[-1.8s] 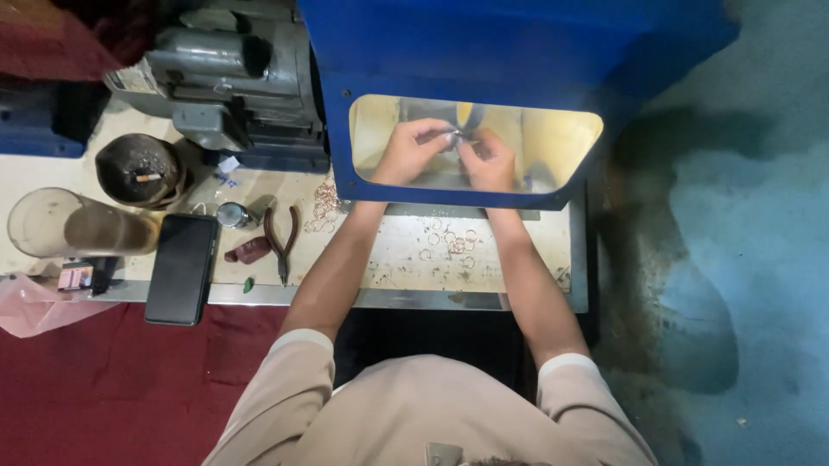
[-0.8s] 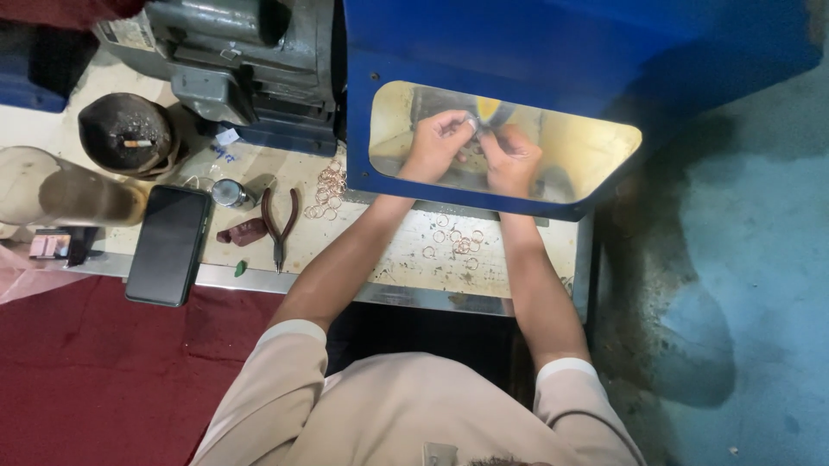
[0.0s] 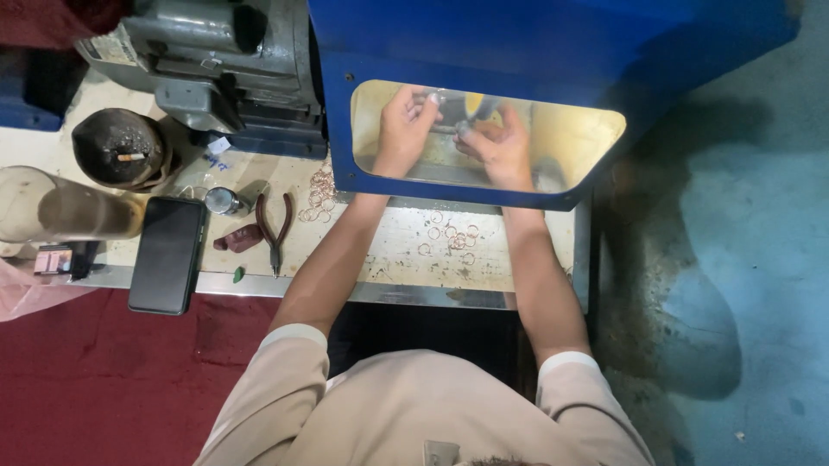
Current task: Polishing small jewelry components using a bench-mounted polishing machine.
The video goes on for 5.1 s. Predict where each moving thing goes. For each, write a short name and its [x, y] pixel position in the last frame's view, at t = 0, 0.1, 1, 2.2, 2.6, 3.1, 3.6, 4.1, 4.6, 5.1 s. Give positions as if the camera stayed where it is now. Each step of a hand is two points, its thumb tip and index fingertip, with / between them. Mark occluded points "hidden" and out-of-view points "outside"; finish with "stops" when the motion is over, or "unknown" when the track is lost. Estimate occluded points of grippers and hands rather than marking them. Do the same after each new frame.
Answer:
small metal ring: [434, 97] [435, 97] [459, 125] [460, 118] [464, 128] [465, 124] [460, 128] [463, 130] [464, 120] [463, 122]
left hand: [437, 98]/[438, 98] [435, 100]/[436, 102] [459, 124]/[456, 108] [460, 115]/[462, 107] [461, 128]/[465, 124] [463, 122]/[465, 120] [456, 127]/[455, 117] [460, 128]/[456, 120] [462, 121]/[461, 113] [462, 118]/[463, 111]
right hand: [460, 127]/[485, 105] [462, 122]/[493, 98] [456, 133]/[467, 130] [466, 123]/[466, 131] [466, 129]/[470, 131] [473, 124]/[471, 135] [465, 127]/[468, 132] [467, 130]/[470, 132] [464, 123]/[463, 132] [467, 121]/[461, 132]

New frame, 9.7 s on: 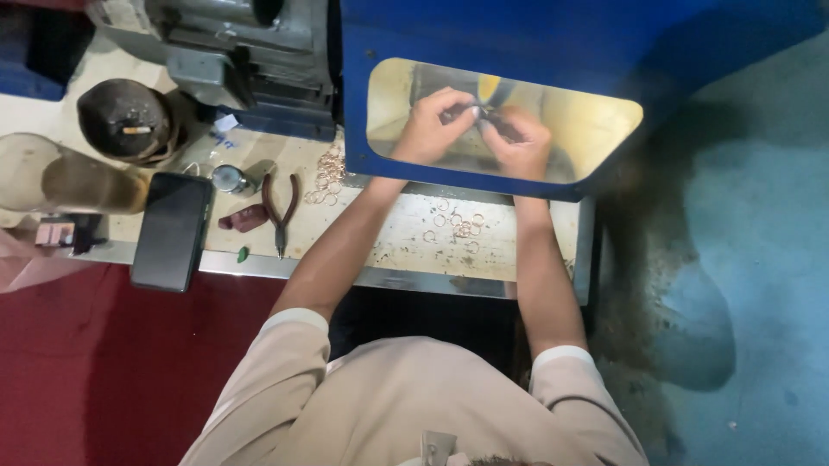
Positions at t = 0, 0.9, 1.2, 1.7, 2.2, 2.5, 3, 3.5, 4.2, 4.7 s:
left hand: [478, 110]/[479, 98] [479, 107]/[478, 102] [473, 107]/[475, 104] [471, 100]/[473, 99] [468, 100]/[468, 98] [478, 99]/[484, 100] [451, 76]/[452, 71] [479, 143]/[477, 141] [423, 234]/[422, 224] [437, 129]/[433, 116]
right hand: [482, 116]/[487, 118] [478, 108]/[484, 119] [475, 107]/[475, 113] [472, 109]/[481, 119] [469, 102]/[475, 113] [478, 107]/[485, 110] [448, 138]/[443, 135] [454, 168]/[451, 158] [468, 105]/[506, 80] [439, 172]/[435, 152]

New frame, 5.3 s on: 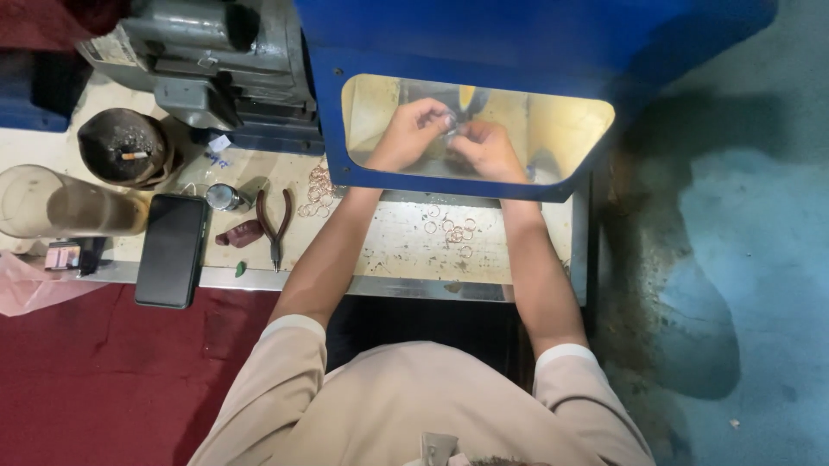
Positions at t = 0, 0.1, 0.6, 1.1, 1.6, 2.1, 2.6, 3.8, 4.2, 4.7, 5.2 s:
small metal ring: [451, 126] [451, 125] [466, 119] [463, 118] [460, 114] [464, 107] [461, 108] [460, 118] stops
left hand: [454, 118]/[454, 111] [453, 113]/[451, 107] [466, 117]/[466, 106] [466, 113]/[465, 105] [461, 115]/[458, 105] [467, 109]/[465, 97] [458, 107]/[461, 102] stops
right hand: [445, 139]/[448, 142] [449, 138]/[450, 145] [471, 117]/[475, 126] [470, 116]/[473, 126] [457, 119]/[462, 122] [468, 113]/[478, 119] [465, 116]/[474, 118] [467, 119]/[473, 119] [458, 115]/[465, 117] [459, 114]/[461, 118] [461, 117]/[466, 123]

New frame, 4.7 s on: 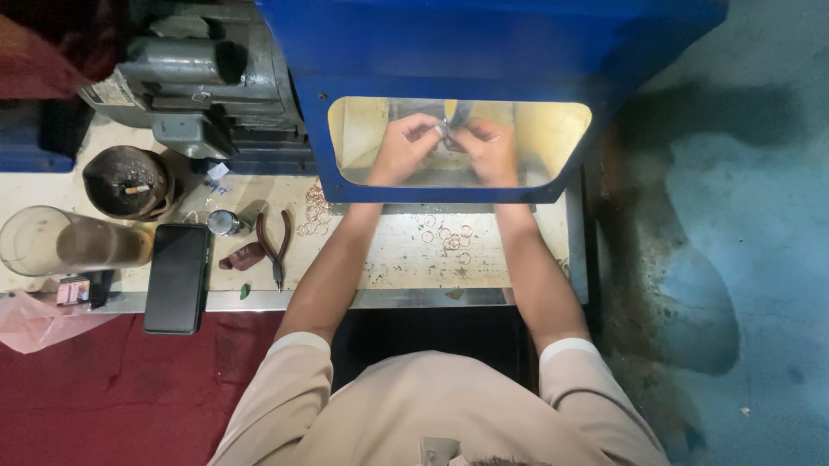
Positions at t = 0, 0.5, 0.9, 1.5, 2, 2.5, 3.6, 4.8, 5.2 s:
small metal ring: hidden hidden hidden hidden hidden hidden hidden [400, 112] [418, 120]
green polishing compound lump: hidden hidden hidden hidden hidden hidden hidden [456, 128] [436, 161]
left hand: [444, 128]/[447, 123] [446, 125]/[448, 120] [449, 143]/[450, 143] [443, 120]/[445, 118] [450, 124]/[449, 118] [447, 130]/[450, 129] [430, 216]/[426, 214] [403, 113]/[392, 113] [420, 120]/[421, 109]
right hand: [446, 126]/[449, 129] [449, 128]/[454, 134] [447, 142]/[455, 149] [444, 126]/[450, 133] [450, 123]/[453, 129] [448, 132]/[453, 138] [420, 207]/[420, 190] [449, 127]/[476, 102] [428, 175]/[422, 159]

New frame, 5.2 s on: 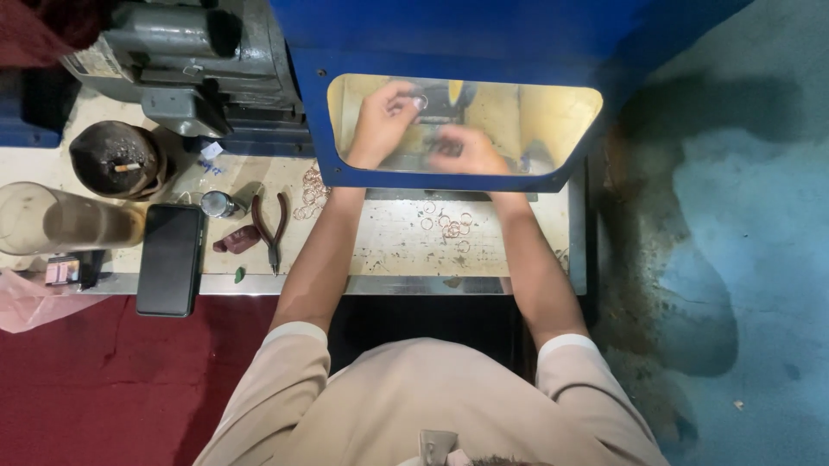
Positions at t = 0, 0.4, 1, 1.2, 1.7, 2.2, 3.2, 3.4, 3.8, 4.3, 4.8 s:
small metal ring: [420, 102] [444, 113] [452, 112] [455, 113] [452, 112] [451, 106] [451, 108] stops
green polishing compound lump: [437, 145] [434, 197] stops
left hand: [421, 102]/[423, 91] [443, 109]/[441, 98] [456, 109]/[454, 102] [461, 113]/[459, 103] [456, 110]/[453, 106] [447, 104]/[452, 102] [451, 109]/[449, 100] [453, 112]/[452, 107] [449, 106]/[453, 101] [450, 108]/[453, 102] [443, 109]/[447, 105]
right hand: [428, 159]/[422, 142] [442, 119]/[446, 124] [453, 115]/[462, 118] [457, 114]/[465, 120] [456, 112]/[463, 116] [458, 111]/[462, 111] [455, 108]/[462, 111] [454, 109]/[462, 112] [444, 111]/[454, 106] [450, 105]/[453, 104] [443, 115]/[452, 111]

